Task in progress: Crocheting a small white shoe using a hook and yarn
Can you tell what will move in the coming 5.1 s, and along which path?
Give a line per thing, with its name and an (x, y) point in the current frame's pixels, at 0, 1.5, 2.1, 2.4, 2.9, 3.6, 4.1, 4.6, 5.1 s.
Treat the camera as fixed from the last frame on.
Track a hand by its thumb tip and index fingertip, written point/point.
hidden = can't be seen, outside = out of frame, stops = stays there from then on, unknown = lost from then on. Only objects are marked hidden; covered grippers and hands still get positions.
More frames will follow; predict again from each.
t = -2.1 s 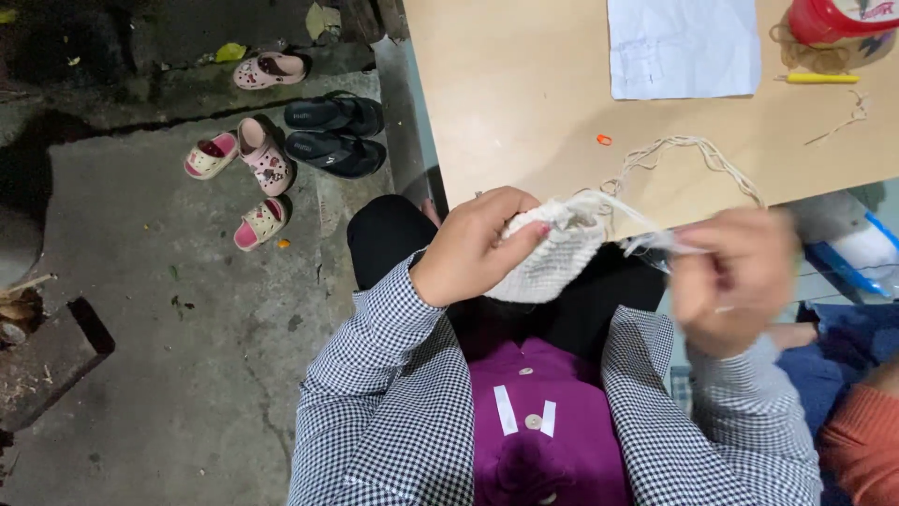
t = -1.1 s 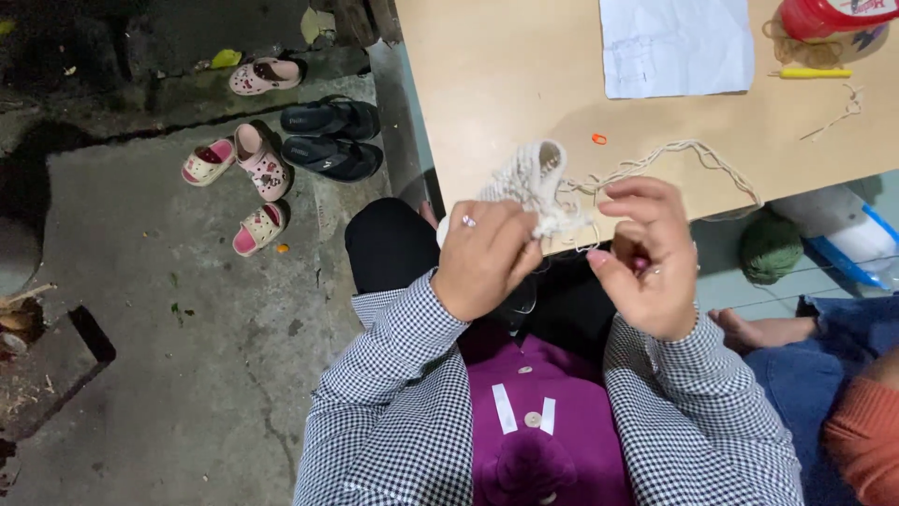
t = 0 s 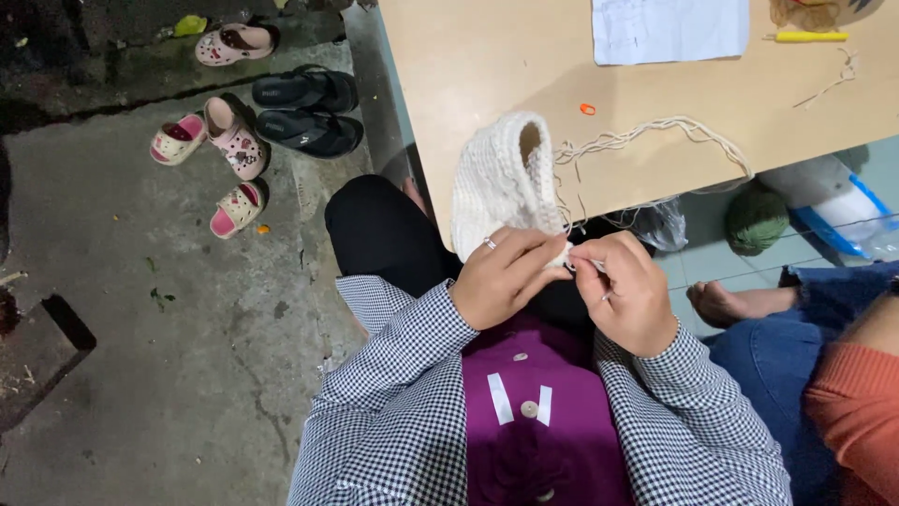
white crocheted shoe: (503, 186) (501, 171) (497, 167) (497, 187) (526, 154) (480, 281) (471, 292) (471, 288) (530, 219)
pink-handled crochet hook: hidden hidden hidden (560, 242) (553, 260) (760, 134) hidden hidden hidden
loose white yarn: (660, 129) (616, 149) (602, 153) (582, 158) (603, 162) (625, 136) (613, 135) (619, 170) (612, 155)
left hand: (563, 266)/(564, 244) (539, 274)/(542, 236) (489, 221)/(495, 225) (415, 141)/(422, 149) (525, 243)/(523, 185) (474, 211)/(490, 204) (502, 227)/(507, 230) (503, 222)/(504, 231) (510, 189)/(515, 183)
right hand: (578, 255)/(571, 251) (567, 241)/(551, 242) (520, 238)/(528, 221) (513, 255)/(524, 236) (566, 176)/(558, 193) (755, 28)/(767, 3) (559, 216)/(551, 215) (709, 131)/(715, 153) (640, 131)/(630, 95)

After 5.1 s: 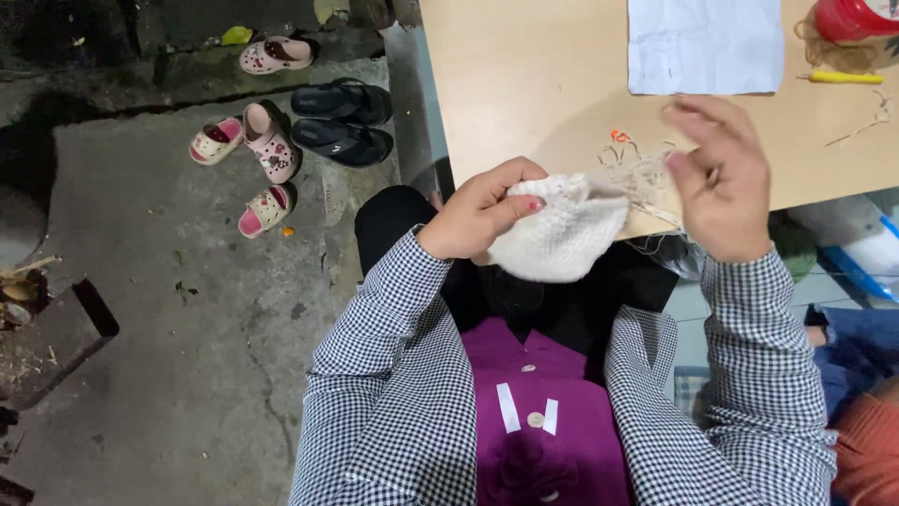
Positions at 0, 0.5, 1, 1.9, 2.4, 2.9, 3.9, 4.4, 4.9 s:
white crocheted shoe: (559, 232) (573, 219) (589, 216) (561, 262) (578, 253) (585, 184) (579, 157) (580, 172) (572, 192)
loose white yarn: (643, 174) (650, 156) (648, 162) (640, 173) (641, 177) (641, 173) (642, 181) (657, 167) (504, 189)
left hand: (541, 201)/(546, 196) (549, 220)/(559, 207) (548, 230)/(548, 217) (520, 219)/(520, 211) (525, 220)/(518, 205) (546, 247)/(549, 236) (546, 228)/(543, 174) (544, 224)/(537, 195) (498, 213)/(494, 198)
right hand: (672, 153)/(665, 117) (592, 216)/(601, 218) (660, 192)/(653, 201) (694, 177)/(698, 191) (704, 211)/(706, 207) (681, 57)/(675, 72) (661, 103)/(667, 114) (537, 251)/(564, 224) (563, 251)/(579, 238)

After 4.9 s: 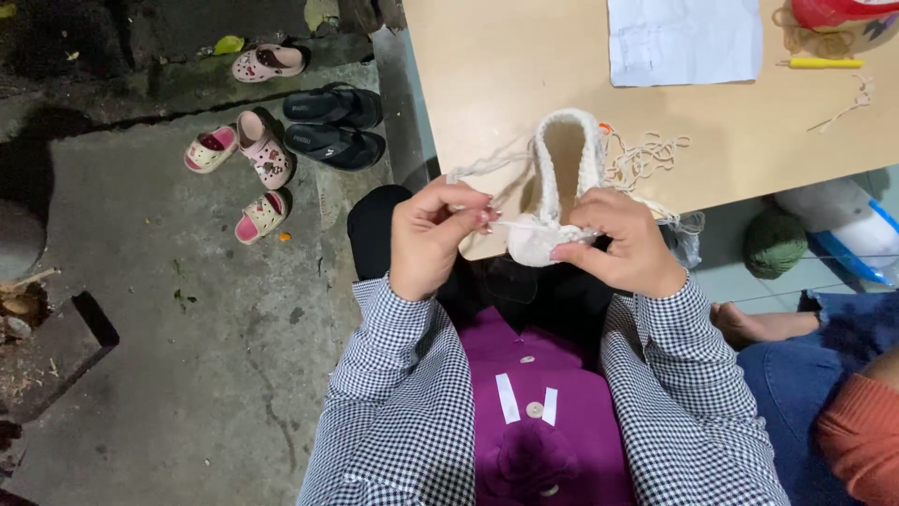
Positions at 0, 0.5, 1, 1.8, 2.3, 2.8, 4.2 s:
white crocheted shoe: (559, 190) (584, 181) (580, 174) (575, 191) (567, 192) (566, 181) (590, 181)
loose white yarn: (492, 190) (467, 205) (654, 146) stops
left hand: (486, 213)/(482, 198) (390, 215)/(384, 206) (497, 229)/(489, 192) (556, 199)/(560, 187) (566, 218)/(571, 197) (566, 214)/(572, 194) (574, 217)/(591, 203)
right hand: (553, 249)/(568, 235) (608, 225)/(605, 223) (601, 222)/(598, 212) (582, 207)/(595, 160) (579, 216)/(588, 163) (582, 209)/(592, 163) (578, 231)/(594, 191)

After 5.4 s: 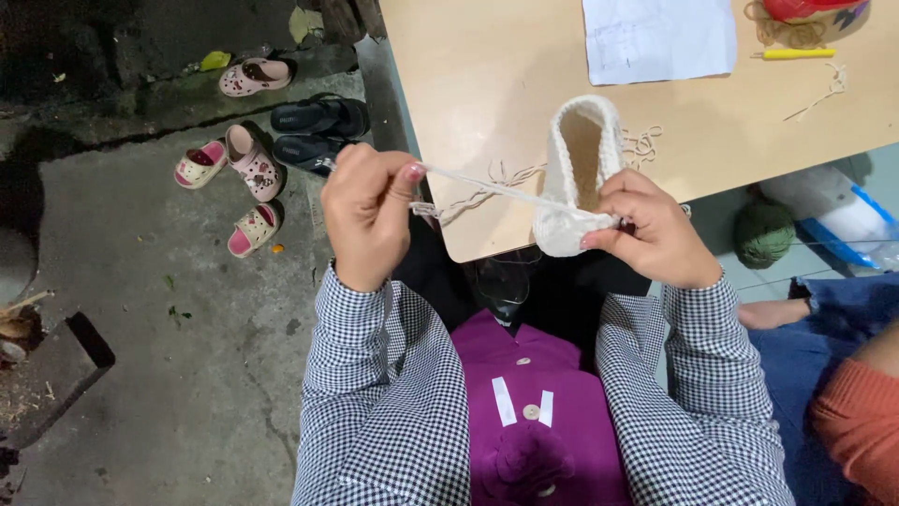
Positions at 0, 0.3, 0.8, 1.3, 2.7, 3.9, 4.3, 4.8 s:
pink-handled crochet hook: (618, 198) (618, 194) (604, 190) (603, 180) hidden (654, 197) (628, 196) (625, 203)
loose white yarn: (478, 190) (469, 179) (640, 147) (644, 148) (447, 123) (460, 160) stops
left hand: (416, 163)/(425, 170) (400, 121)/(400, 109) (552, 190)/(549, 187) (540, 164)/(534, 169) outside (596, 191)/(599, 167) (588, 182)/(596, 179) (588, 189)/(593, 191)
right hand: (582, 236)/(595, 223) (575, 210)/(573, 181) (562, 209)/(562, 186) (564, 205)/(560, 180) (579, 187)/(577, 188) (644, 198)/(637, 182) (632, 203)/(627, 191) (631, 202)/(625, 193)

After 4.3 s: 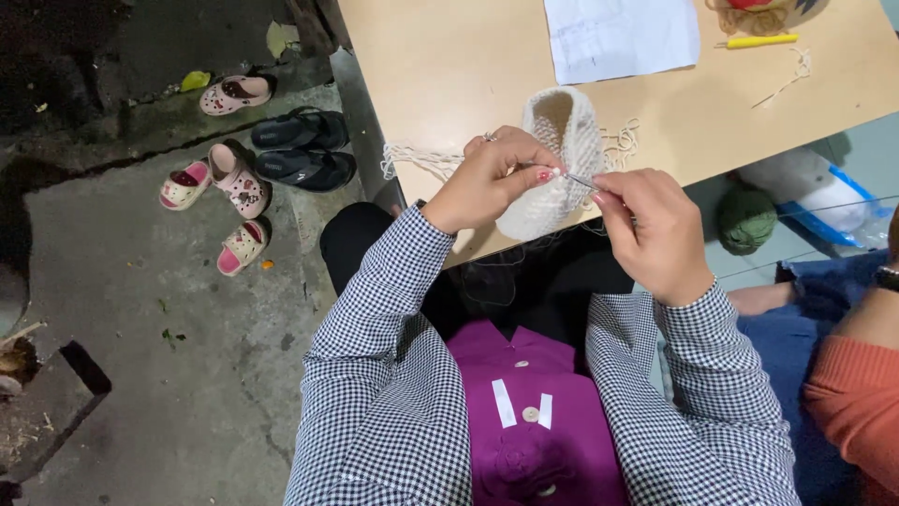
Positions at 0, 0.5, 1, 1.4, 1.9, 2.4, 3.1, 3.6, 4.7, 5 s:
white crocheted shoe: (556, 166) (558, 169) (561, 168) (559, 179) (556, 175) (555, 169) (555, 200) (542, 192) (512, 259) (508, 257)
pink-handled crochet hook: (596, 187) (592, 194) (592, 193) (587, 177) (582, 194) (583, 174) (577, 168) (575, 183) (577, 198) (575, 196)
loose white yarn: (424, 160) (424, 160) (424, 160) (424, 160) (408, 173) (508, 173) (426, 193) (430, 195) (510, 194) (509, 191)
left hand: (554, 176)/(562, 172) (555, 183)/(560, 184) (565, 187)/(564, 190) (570, 185)/(573, 189) (533, 178)/(533, 181) (489, 170)/(507, 172) (567, 189)/(573, 128) (555, 200)/(567, 143) (546, 218)/(555, 179) (546, 220)/(556, 173)
right hand: (599, 193)/(593, 181) (598, 192)/(591, 184) (600, 192)/(591, 185) (590, 180)/(582, 157) (559, 209)/(554, 199) (572, 191)/(563, 174) (584, 178)/(576, 160) (578, 187)/(569, 171) (578, 203)/(573, 184) (576, 204)/(571, 187)

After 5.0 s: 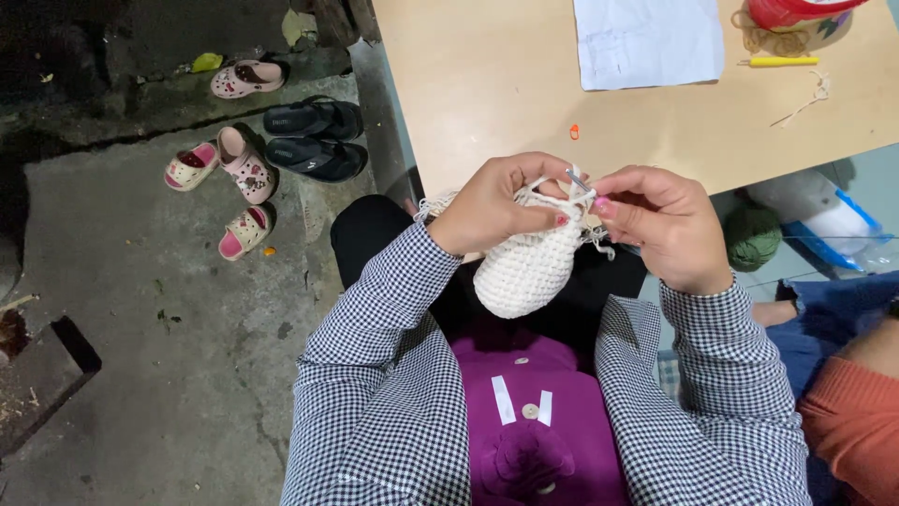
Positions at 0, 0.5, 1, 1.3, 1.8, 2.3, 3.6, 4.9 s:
white crocheted shoe: (528, 257) (528, 251) (532, 250) (529, 246) (524, 256) (535, 247) (536, 194) (534, 191)
pink-handled crochet hook: (598, 201) (590, 210) (591, 212) (588, 207) (630, 229) (640, 241) (573, 248) (563, 238)
loose white yarn: (541, 190) (569, 162) (567, 164) (570, 168) (583, 190) (608, 194) stops
left hand: (569, 222)/(582, 176) (556, 232)/(576, 145) (552, 229)/(567, 144) (557, 219)/(579, 145) (555, 235)/(583, 170) (570, 230)/(593, 173) (544, 224)/(559, 199) (534, 235)/(533, 208)
right hand: (599, 209)/(594, 192) (590, 216)/(579, 192) (590, 218)/(580, 192) (602, 216)/(580, 198) (623, 223)/(581, 220) (636, 236)/(589, 211) (567, 248)/(561, 201) (556, 244)/(546, 203)

